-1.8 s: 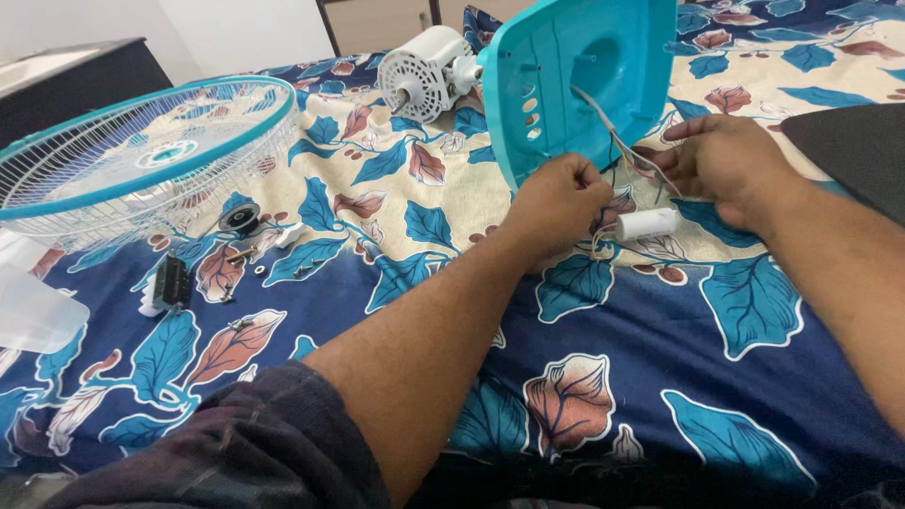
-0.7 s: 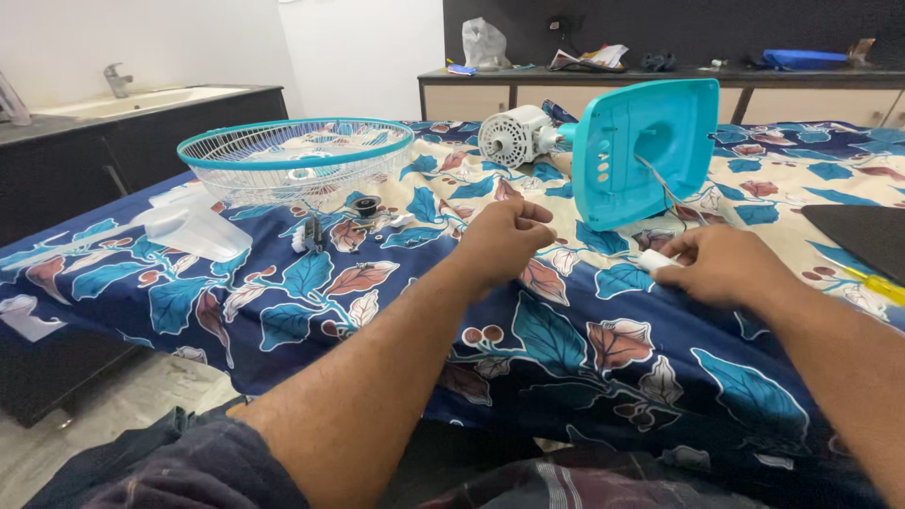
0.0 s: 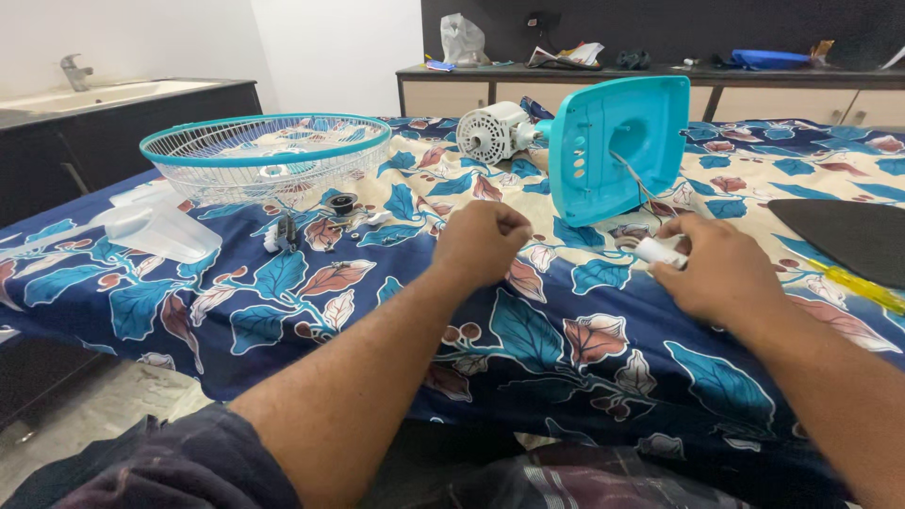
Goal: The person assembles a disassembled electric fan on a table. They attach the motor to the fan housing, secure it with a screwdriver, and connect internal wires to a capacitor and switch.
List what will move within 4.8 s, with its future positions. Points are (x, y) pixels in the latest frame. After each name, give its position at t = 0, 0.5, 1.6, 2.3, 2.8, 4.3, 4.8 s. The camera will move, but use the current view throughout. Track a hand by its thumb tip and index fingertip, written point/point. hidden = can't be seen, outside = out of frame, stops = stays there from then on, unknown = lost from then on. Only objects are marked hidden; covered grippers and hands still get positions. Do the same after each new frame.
white cylindrical capacitor: (659, 253) hidden hidden (685, 267) (684, 267) (434, 189) (434, 189)
black switch block with white buttons: (281, 235) hidden (670, 224) (834, 222) (822, 220) (654, 222) (621, 232)
left hand: (530, 235)/(526, 234) (330, 226)/(299, 210) (621, 183)/(606, 167) (634, 246)/(624, 245) (657, 270)/(647, 266) (632, 224)/(601, 203) (642, 263)/(610, 210)
right hand: (649, 274)/(661, 240) (609, 275)/(624, 235) (660, 229)/(691, 201) (834, 214)/(777, 227) (821, 213)/(763, 224) (642, 253)/(677, 233) (646, 237)/(633, 259)

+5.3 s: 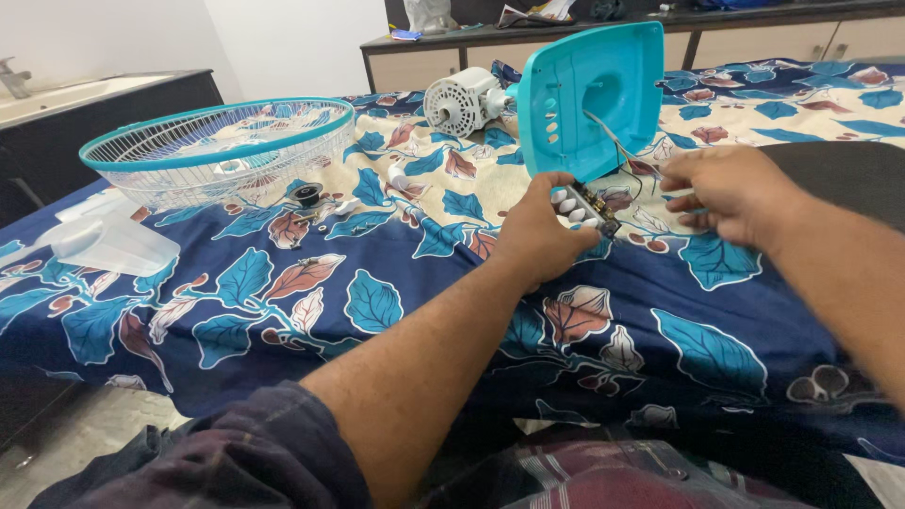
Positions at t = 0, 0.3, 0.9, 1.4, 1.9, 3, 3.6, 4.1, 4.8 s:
black switch block with white buttons: (584, 206) (589, 208) (569, 148) (570, 161) (583, 172) (598, 259) stops
bundle of fan wires: (624, 154) (618, 152) (595, 130) (602, 135) (605, 136) (618, 169) stops
left hand: (597, 235)/(569, 182) (597, 237)/(582, 193) (586, 190)/(579, 149) (607, 206)/(578, 162) (616, 209)/(587, 170) (590, 208)/(572, 192) (599, 204)/(595, 199) (593, 198)/(587, 197) (600, 202)/(592, 195)
right hand: (661, 169)/(656, 176) (631, 200)/(642, 198) (622, 157)/(615, 163) (624, 160)/(616, 166) (618, 164)/(609, 171) (623, 180)/(619, 188) (614, 190)/(610, 199) stops

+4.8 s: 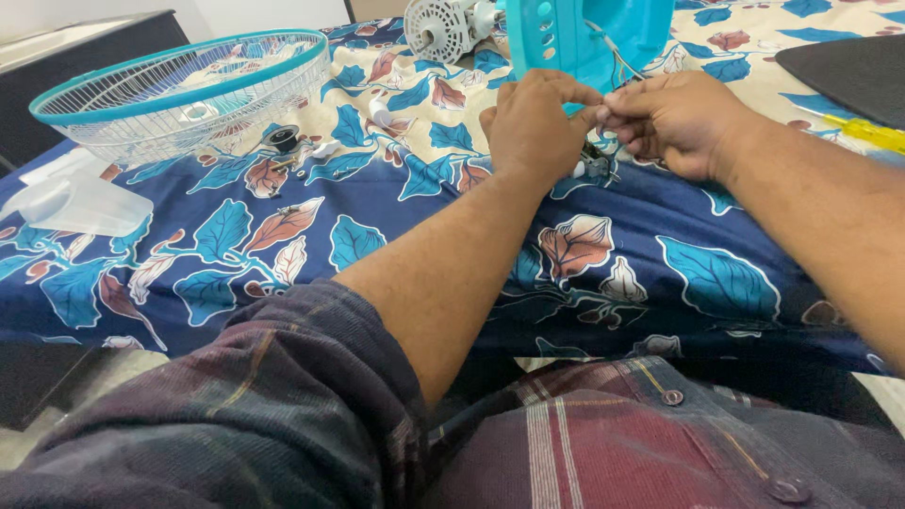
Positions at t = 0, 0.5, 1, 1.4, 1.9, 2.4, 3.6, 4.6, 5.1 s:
black switch block with white buttons: (597, 164) (597, 164) (597, 164) (581, 150) (596, 121) (593, 122) (600, 120) stops
left hand: (600, 112)/(591, 106) (596, 103)/(586, 104) (580, 69)/(554, 117) (598, 189)/(556, 124) (610, 150)/(580, 84) (606, 154)/(588, 86) (620, 153)/(590, 86) (618, 153)/(580, 97) (619, 155)/(581, 95)
right hand: (612, 97)/(607, 111) (607, 95)/(612, 114) (622, 88)/(622, 102) (627, 92)/(626, 93) (619, 100)/(617, 100) (613, 95)/(614, 114) (631, 98)/(615, 96) (618, 106)/(619, 105) (618, 109)/(617, 104)

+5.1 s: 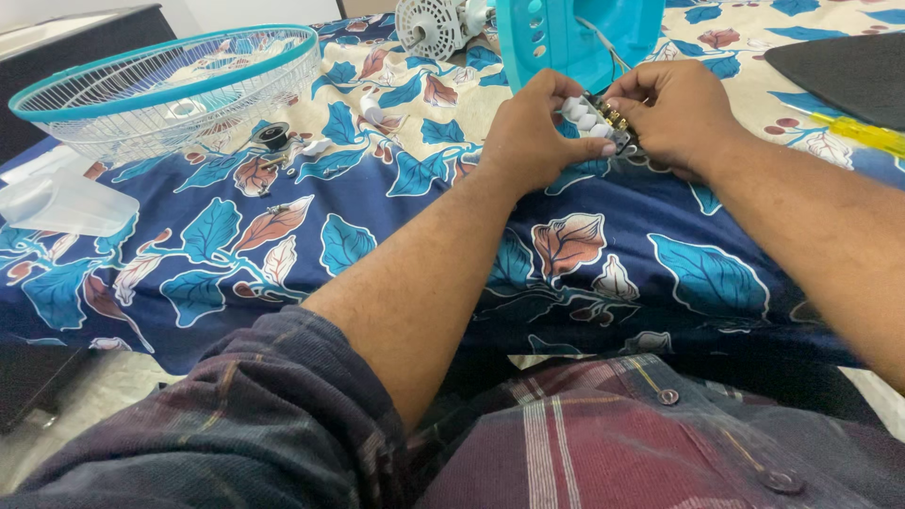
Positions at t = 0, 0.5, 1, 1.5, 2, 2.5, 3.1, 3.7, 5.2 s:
black switch block with white buttons: (595, 120) (596, 121) (594, 120) (597, 121) (593, 126) (595, 126) (601, 124) (597, 123) (580, 134)
left hand: (612, 153)/(573, 93) (611, 153)/(575, 94) (608, 149)/(573, 92) (608, 150)/(575, 93) (608, 162)/(581, 96) (611, 164)/(589, 99) (613, 161)/(596, 89) (611, 162)/(587, 94) (599, 159)/(560, 117)
right hand: (610, 107)/(609, 102) (610, 107)/(609, 98) (617, 102)/(614, 96) (613, 100)/(616, 88) (613, 117)/(607, 93) (613, 106)/(613, 104) (628, 89)/(637, 60) (629, 85)/(645, 63) (655, 73)/(638, 88)

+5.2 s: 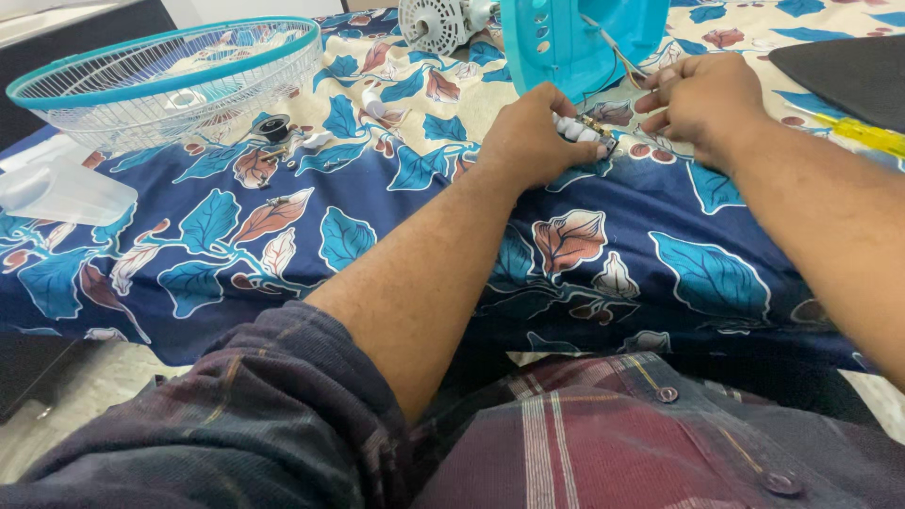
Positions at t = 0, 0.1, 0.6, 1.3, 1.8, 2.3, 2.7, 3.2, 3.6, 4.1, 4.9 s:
black switch block with white buttons: (583, 131) (583, 131) (582, 135) (602, 102) (597, 114) (597, 114) (597, 114) (597, 114) (597, 114) (602, 112) (614, 121)
bundle of fan wires: (628, 66) (627, 66) (617, 66) (625, 55) (617, 53) (603, 49) (598, 44) (599, 34) (599, 36) (611, 58) (612, 53)
left hand: (602, 157)/(564, 114) (602, 157)/(563, 114) (600, 159)/(563, 118) (601, 125)/(583, 76) (611, 90)/(576, 70) (595, 65)/(586, 70) (588, 71)/(585, 73) (597, 70)/(586, 75) (594, 68)/(590, 73) (612, 130)/(567, 116) (607, 99)/(574, 72)
right hand: (660, 72)/(642, 87) (657, 77)/(640, 88) (622, 98)/(620, 104) (625, 65)/(621, 79) (622, 52)/(617, 64) (612, 58)/(610, 69) (620, 56)/(615, 41) (608, 65)/(602, 60) (606, 69)/(603, 68) (614, 90)/(611, 97) (620, 80)/(617, 78)

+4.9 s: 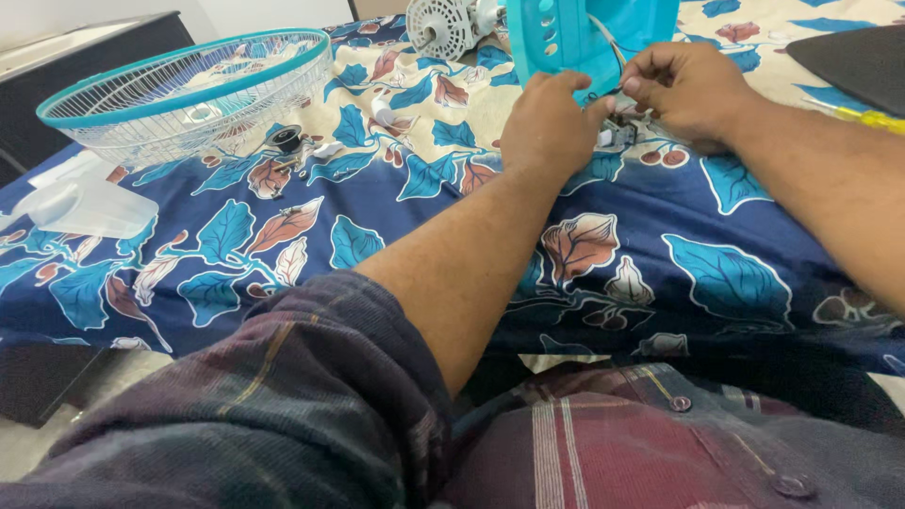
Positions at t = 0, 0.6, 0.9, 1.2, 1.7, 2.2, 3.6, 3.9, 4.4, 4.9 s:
black switch block with white buttons: (615, 133) (615, 133) (615, 133) (615, 133) (615, 133) (615, 133) (612, 117) stops
left hand: (614, 108)/(581, 82) (608, 84)/(598, 92) (604, 84)/(595, 94) (598, 72)/(588, 90) (610, 79)/(599, 89) (598, 58)/(577, 100) (627, 127)/(588, 105) (627, 128)/(588, 107) (629, 129)/(590, 109) (624, 130)/(588, 98)

